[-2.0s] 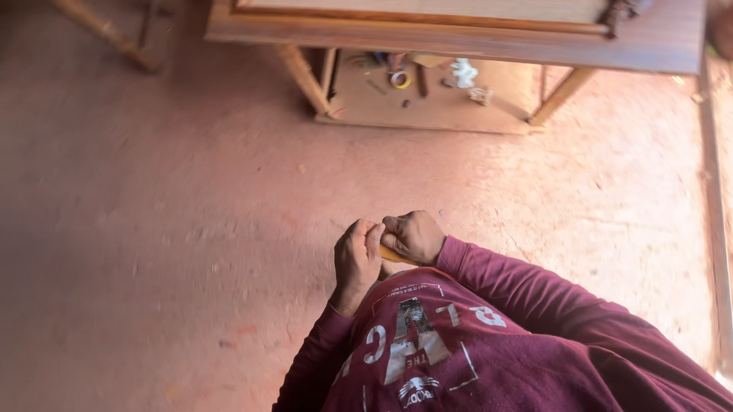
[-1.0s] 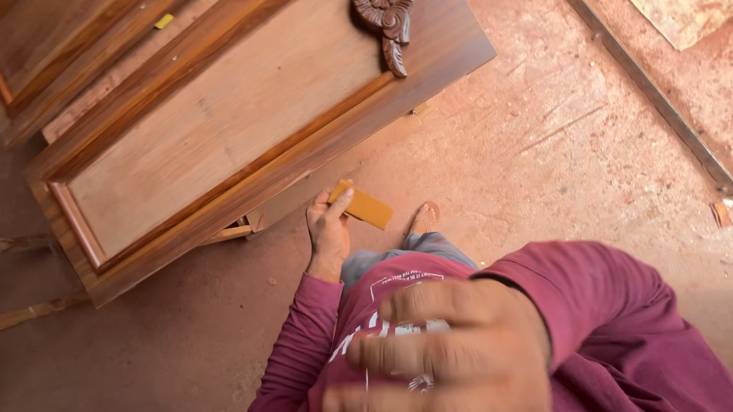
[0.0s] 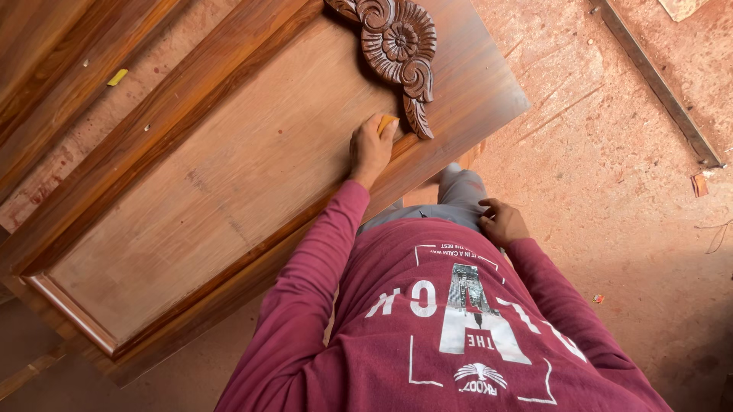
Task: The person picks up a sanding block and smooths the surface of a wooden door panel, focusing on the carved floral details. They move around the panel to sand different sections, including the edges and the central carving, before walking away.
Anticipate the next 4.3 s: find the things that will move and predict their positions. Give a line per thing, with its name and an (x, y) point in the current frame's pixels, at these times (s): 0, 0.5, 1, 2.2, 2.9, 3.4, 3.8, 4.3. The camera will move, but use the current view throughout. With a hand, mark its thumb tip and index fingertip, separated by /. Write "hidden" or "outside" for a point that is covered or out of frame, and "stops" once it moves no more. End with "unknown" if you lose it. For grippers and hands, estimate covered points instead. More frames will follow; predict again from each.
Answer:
yellow-orange folded sandpaper block: (387, 124) (410, 105) (403, 108) (399, 111) (405, 120) (402, 123) (406, 114) (417, 121)
left hand: (396, 121)/(389, 123) (413, 101)/(403, 101) (411, 103)/(403, 104) (406, 108)/(396, 111) (411, 117)/(403, 116) (410, 122)/(403, 122) (417, 100)/(406, 106) (427, 117)/(416, 124)
right hand: (483, 220)/(482, 204) (506, 223)/(507, 211) (507, 220)/(508, 208) (503, 225)/(505, 214) (503, 226)/(505, 214) (503, 228)/(505, 217) (508, 222)/(510, 213) (543, 188)/(542, 178)

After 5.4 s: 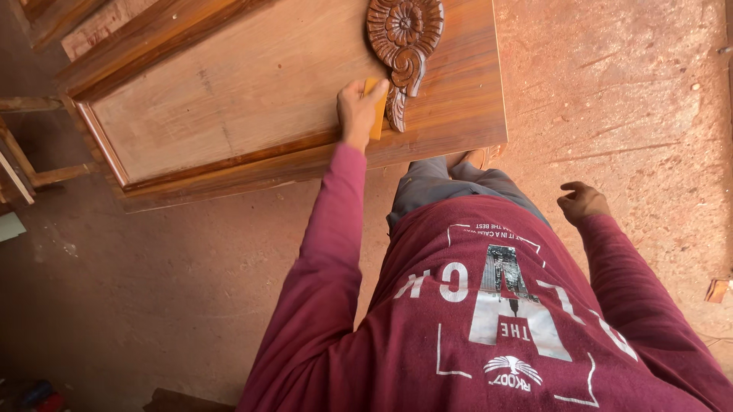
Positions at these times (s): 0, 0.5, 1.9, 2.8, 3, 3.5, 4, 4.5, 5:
yellow-orange folded sandpaper block: (377, 109) (381, 149) hidden (370, 159) (378, 159) (454, 162) (417, 161) (375, 77) (385, 135)
left hand: (385, 83)/(379, 85) (396, 141)/(373, 140) (398, 160)/(398, 154) (383, 157)/(374, 158) (376, 146)/(374, 151) (454, 145)/(455, 142) (407, 140)/(409, 139) (374, 82)/(375, 75) (381, 105)/(381, 106)
right hand: (560, 199)/(563, 188) (564, 190)/(566, 178) (572, 195)/(573, 183) (579, 196)/(579, 184) (577, 188)/(579, 176) (572, 182)/(571, 169) (583, 177)/(583, 164) (572, 170)/(574, 155) (530, 160)/(535, 144)

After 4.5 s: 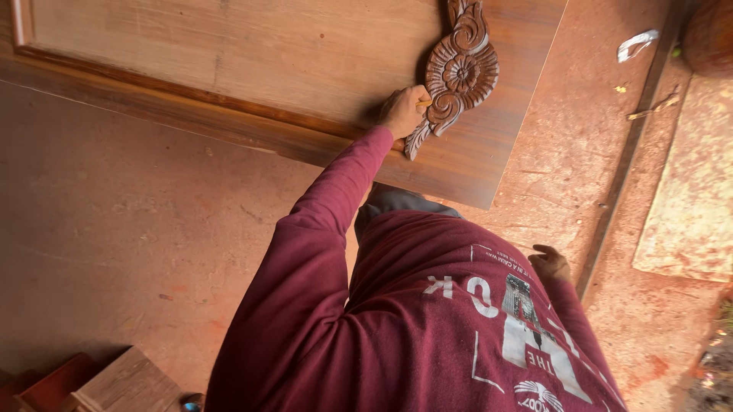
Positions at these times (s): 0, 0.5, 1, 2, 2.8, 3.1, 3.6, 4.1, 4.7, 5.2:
yellow-orange folded sandpaper block: (425, 103) (399, 154) (421, 105) (428, 122) (457, 45) outside (572, 157) (693, 209) (680, 201) (690, 203)
left hand: (421, 106)/(425, 101) (411, 127)/(408, 128) (416, 108)/(424, 99) (429, 88)/(427, 91) (462, 10)/(456, 7) outside (585, 147)/(596, 143) (710, 201)/(715, 197) (692, 197)/(691, 193) (714, 210)/(710, 204)
right hand: (527, 254)/(530, 243) (502, 233)/(507, 222) (506, 224)/(511, 213) (505, 228)/(506, 221) (505, 239)/(507, 228) (507, 218)/(509, 207) (588, 227)/(592, 217) (669, 293)/(666, 287) (697, 280)/(694, 273) (670, 294)/(664, 287)

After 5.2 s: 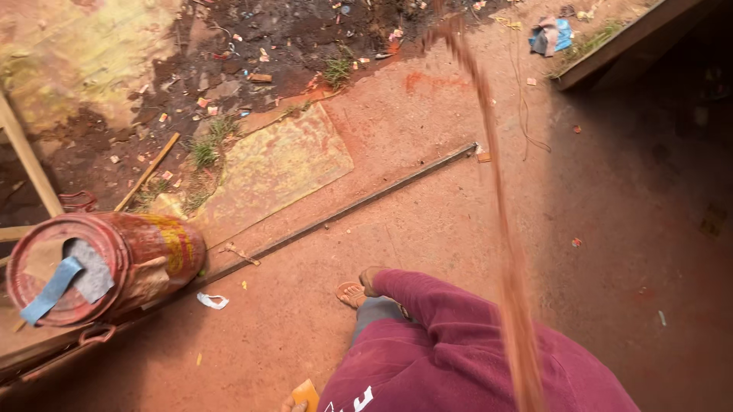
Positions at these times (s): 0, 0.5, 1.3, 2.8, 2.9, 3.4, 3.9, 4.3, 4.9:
yellow-orange folded sandpaper block: (306, 397) outside hidden outside outside hidden hidden hidden hidden
left hand: (300, 370)/(297, 359) outside outside outside/(372, 404) (375, 409)/(371, 399) (380, 399)/(377, 389) (385, 402)/(382, 391) (377, 380)/(372, 370) (380, 396)/(375, 386)
right hand: (373, 289)/(369, 281) (307, 339)/(299, 331) outside outside outside outside outside outside outside

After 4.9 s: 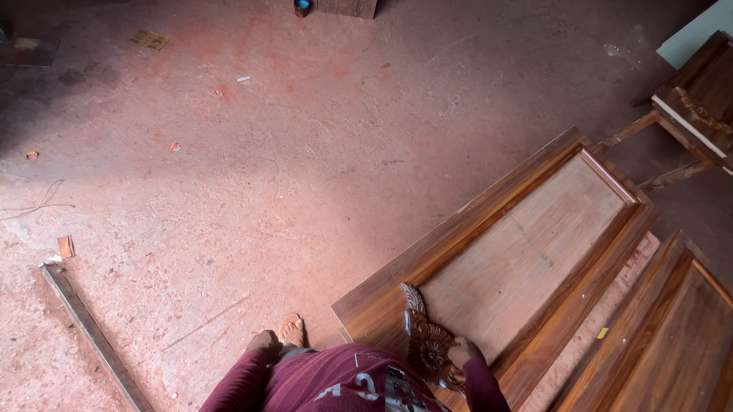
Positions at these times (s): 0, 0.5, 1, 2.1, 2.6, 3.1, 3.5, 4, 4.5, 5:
yellow-orange folded sandpaper block: hidden hidden (440, 305) (457, 310) (435, 339) (404, 338) (396, 323) (406, 331) (406, 344) outside
left hand: (284, 343)/(279, 349) (287, 332)/(280, 334) (281, 341)/(274, 345) (277, 312)/(271, 312) (277, 318)/(273, 317) (407, 334)/(412, 336) (396, 325)/(396, 308) (405, 339)/(407, 330) (400, 347)/(410, 339) outside/(446, 408)
right hand: (454, 359)/(453, 343) (452, 351)/(447, 337) (430, 303)/(428, 302) (450, 325)/(462, 304) (427, 354)/(438, 334) (395, 362)/(422, 321) outside outside outside outside

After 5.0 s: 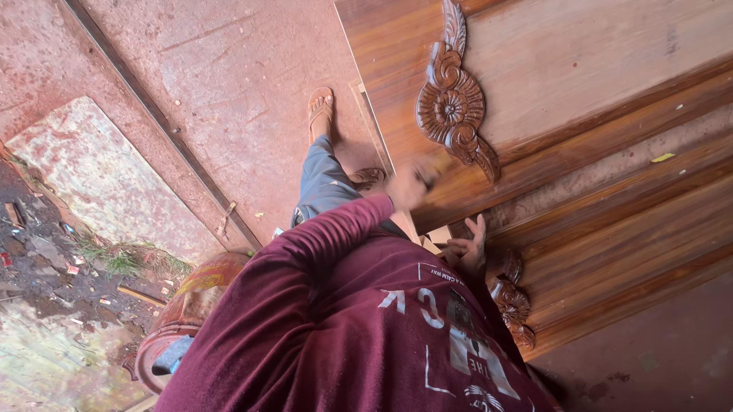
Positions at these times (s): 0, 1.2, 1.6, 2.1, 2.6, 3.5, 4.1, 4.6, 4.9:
yellow-orange folded sandpaper block: (436, 167) (413, 105) (409, 128) (404, 154) (439, 183) (472, 197) (462, 191) (454, 187) hidden
left hand: (432, 177)/(439, 162) (395, 98)/(398, 90) (411, 79)/(407, 65) (403, 134)/(401, 129) (441, 192)/(437, 174) (500, 188)/(491, 186) (373, 199)/(361, 197) (249, 247)/(238, 252) (244, 256)/(236, 258)
right hand: (448, 246)/(458, 231) (461, 267)/(498, 246) (465, 265)/(497, 242) (469, 261)/(496, 238) (473, 255)/(499, 232) (462, 234)/(499, 202) (445, 233)/(443, 194) (451, 209)/(443, 181) (446, 172)/(444, 149)

